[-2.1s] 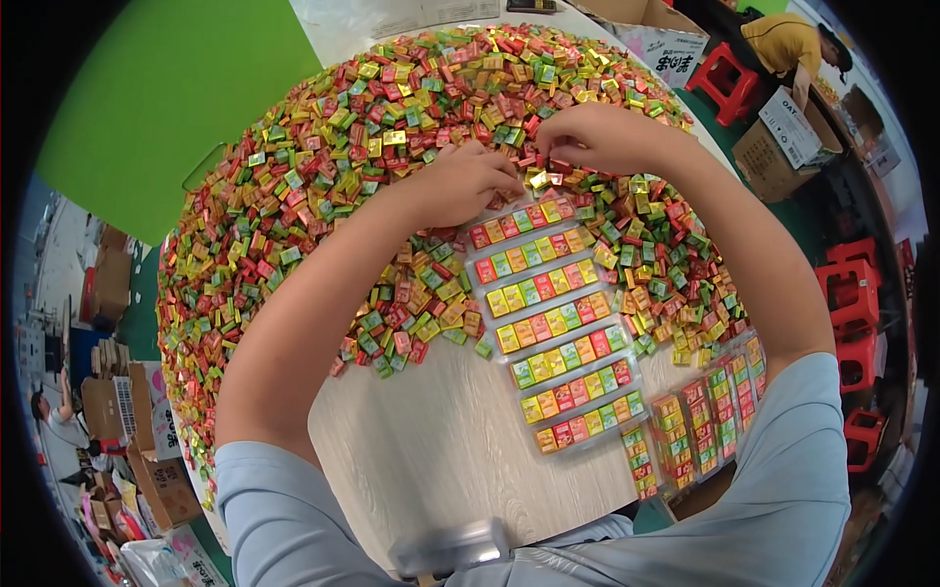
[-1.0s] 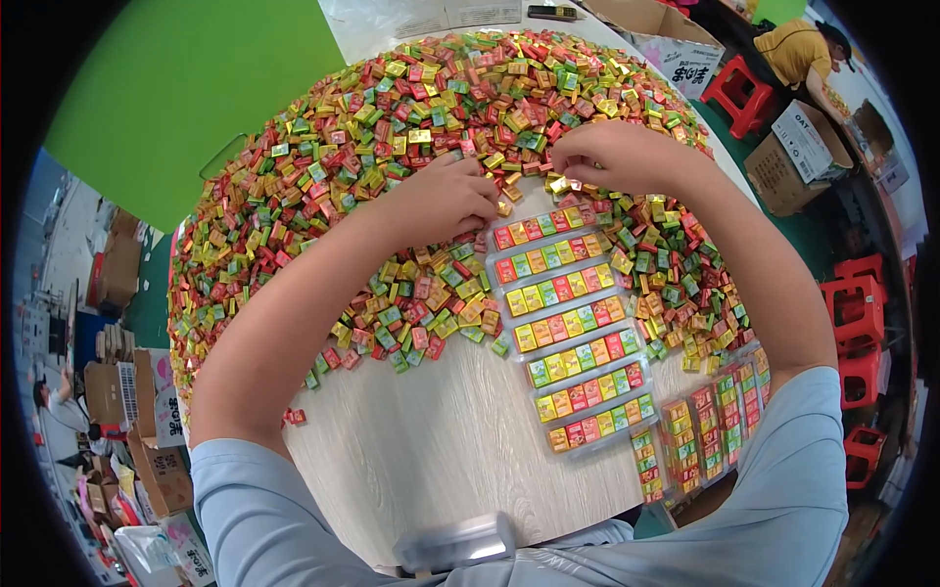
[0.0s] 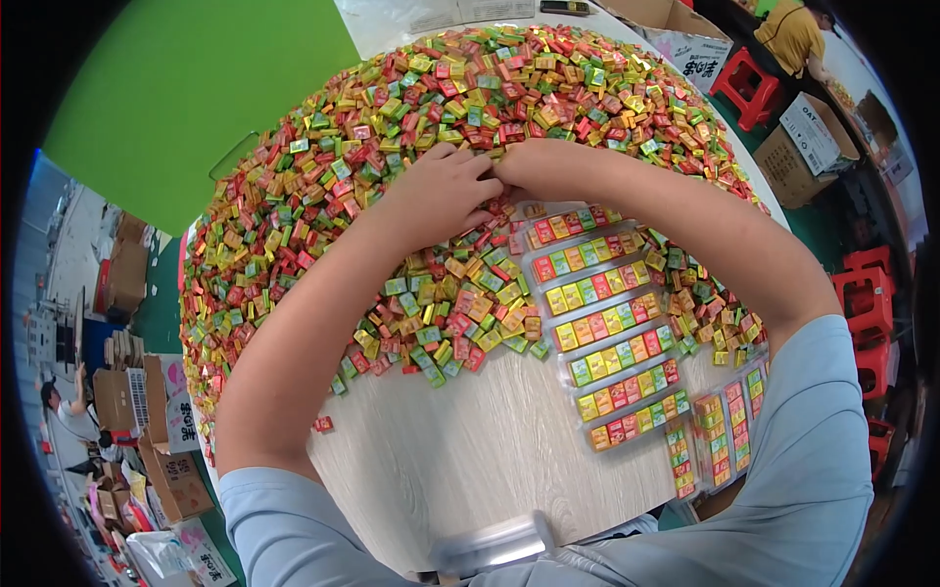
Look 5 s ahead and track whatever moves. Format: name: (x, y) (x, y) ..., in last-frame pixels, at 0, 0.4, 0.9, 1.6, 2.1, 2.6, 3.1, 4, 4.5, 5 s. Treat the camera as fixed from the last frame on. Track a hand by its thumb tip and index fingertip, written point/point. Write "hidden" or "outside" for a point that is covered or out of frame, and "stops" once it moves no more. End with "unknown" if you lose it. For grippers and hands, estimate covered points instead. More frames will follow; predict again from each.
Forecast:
heap of small colorful packets: (426, 169) (400, 192) (432, 180) (434, 186) (413, 200) (418, 202) (413, 206) (430, 186) (413, 207) (450, 172)
left hand: (482, 217)/(486, 193) (429, 240)/(431, 221) (500, 132)/(493, 99) (482, 163)/(488, 135) (392, 203)/(384, 181) (325, 263)/(321, 235) (348, 257)/(349, 214) (493, 202)/(493, 177) (405, 228)/(401, 197) (551, 193)/(555, 190)
right hand: (514, 196)/(510, 192) (454, 227)/(451, 217) (541, 26)/(547, 6) (485, 90)/(486, 72) (376, 123)/(401, 111) (294, 185)/(323, 145) (396, 144)/(406, 124) (520, 196)/(490, 172) (437, 196)/(413, 191) (606, 147)/(595, 141)

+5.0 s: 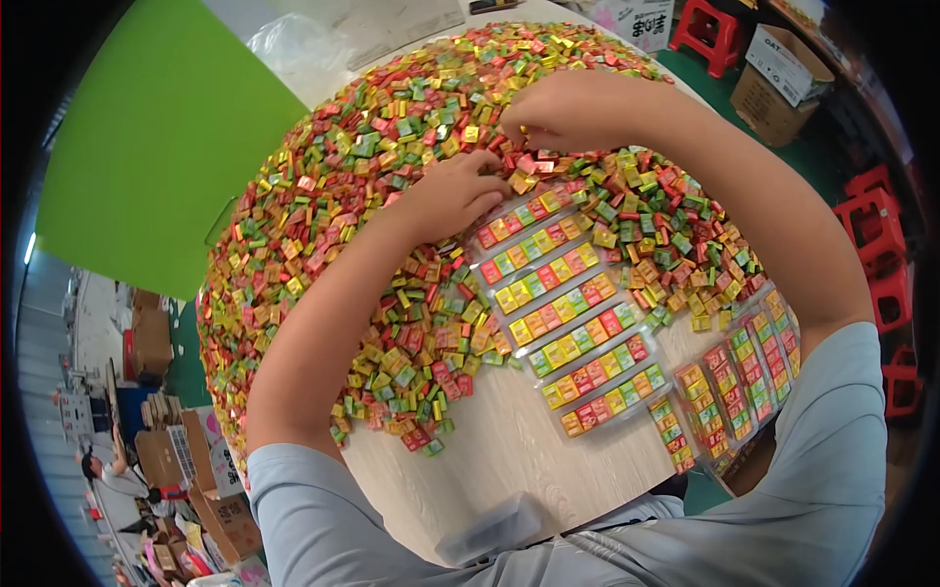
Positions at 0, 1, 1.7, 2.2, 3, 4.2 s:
heap of small colorful packets: (404, 198) (388, 204) (373, 222) (383, 290) stops
left hand: (501, 195)/(508, 189) (440, 241)/(443, 229) (472, 231)/(475, 216) (467, 235)/(472, 227) (471, 240)/(461, 228) (464, 280)/(455, 260)
right hand: (536, 139)/(525, 135) (510, 171)/(507, 164) (523, 170)/(522, 164) (536, 182)/(525, 177) (535, 181)/(521, 175) (504, 218)/(501, 210)

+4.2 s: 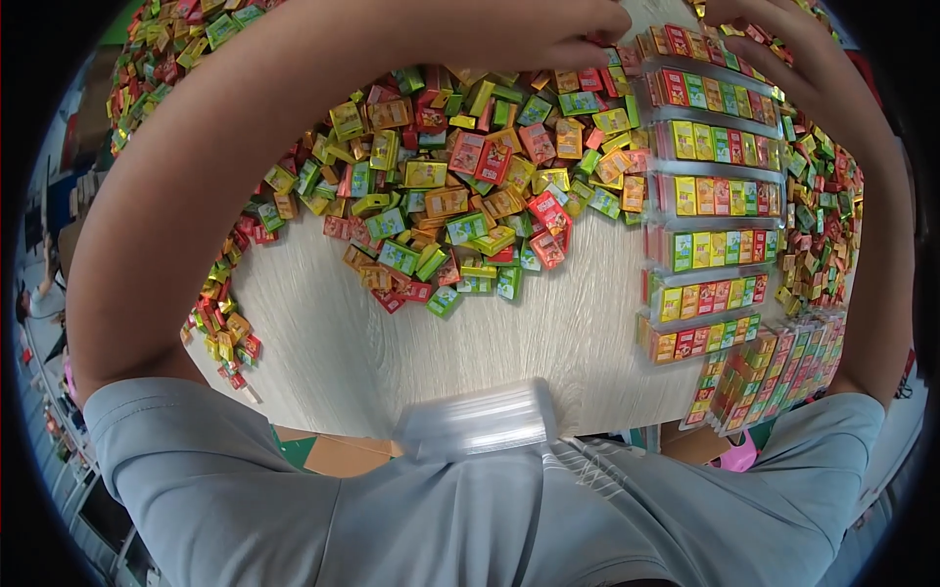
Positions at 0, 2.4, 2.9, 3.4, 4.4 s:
heap of small colorful packets: (419, 103) (366, 128) (361, 129) (364, 121) (374, 102)
left hand: (595, 56)/(584, 26) (569, 275)/(601, 214) (524, 271)/(585, 200) (579, 276)/(604, 195) (584, 211)/(611, 130)
right hand: (724, 39)/(719, 27) (753, 83)/(756, 73) unknown

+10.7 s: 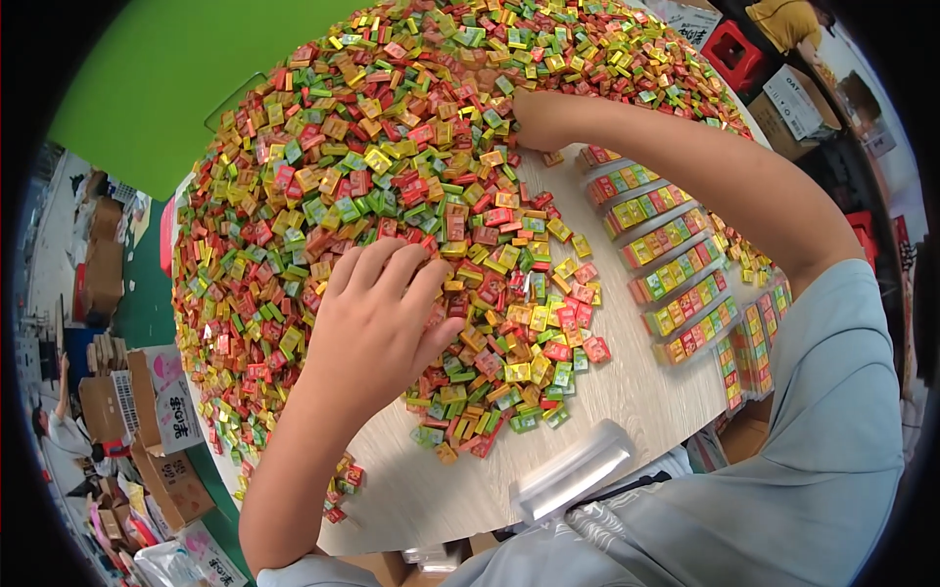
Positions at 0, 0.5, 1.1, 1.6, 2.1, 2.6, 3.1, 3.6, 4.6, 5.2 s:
heap of small colorful packets: (389, 198) (392, 204) (399, 251) (390, 220) (388, 207) (395, 194) (396, 204) (393, 209) (402, 208) (400, 213)
left hand: (452, 320)/(437, 264) (449, 347)/(437, 292) (432, 493)/(393, 445) (422, 507)/(392, 486) (431, 501)/(408, 483) (424, 499)/(404, 481) (412, 496)/(398, 480) stops
right hand: (526, 143)/(530, 118) (512, 161)/(520, 153) (527, 141)/(520, 142) (539, 86)/(536, 61) (523, 100)/(539, 68) (500, 139)/(512, 128) (466, 163)/(463, 166) (552, 113)/(537, 110) (552, 111)/(564, 107) (527, 151)/(528, 149)

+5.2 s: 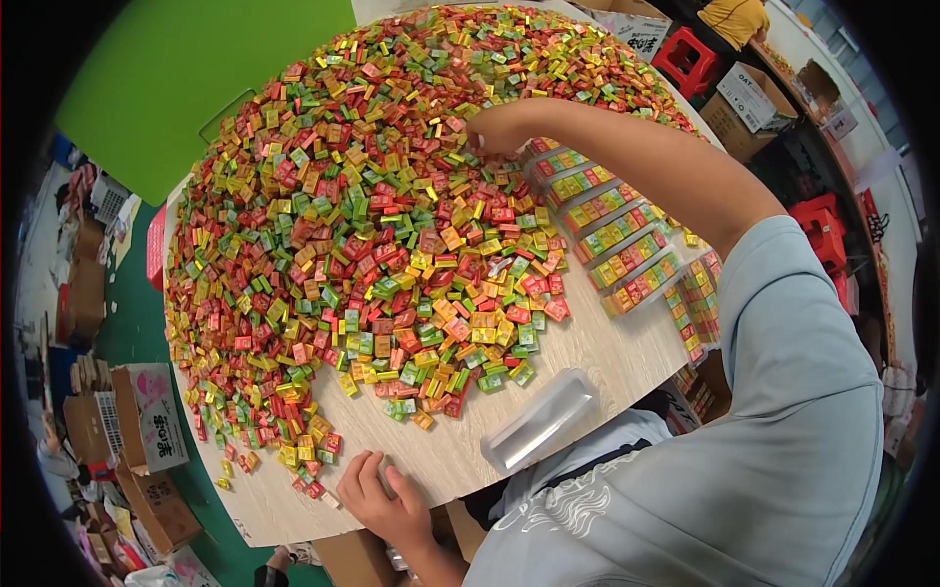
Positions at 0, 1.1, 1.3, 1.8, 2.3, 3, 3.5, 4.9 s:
heap of small colorful packets: (374, 213) (377, 214) (390, 201) (420, 158) (390, 155) (406, 134) stops
left hand: (391, 471)/(377, 456) (383, 471)/(370, 456) (373, 471)/(354, 452) (496, 319)/(504, 302) (578, 177)/(575, 143) (551, 183)/(546, 167) (549, 185)/(543, 165) (530, 120)/(522, 115)
right hand: (484, 153)/(486, 152) (493, 144)/(477, 136) (535, 96)/(521, 96) (615, 106)/(600, 107) (533, 124)/(516, 128) (558, 131)/(553, 134) (568, 121)/(557, 126) (540, 113)/(536, 112)

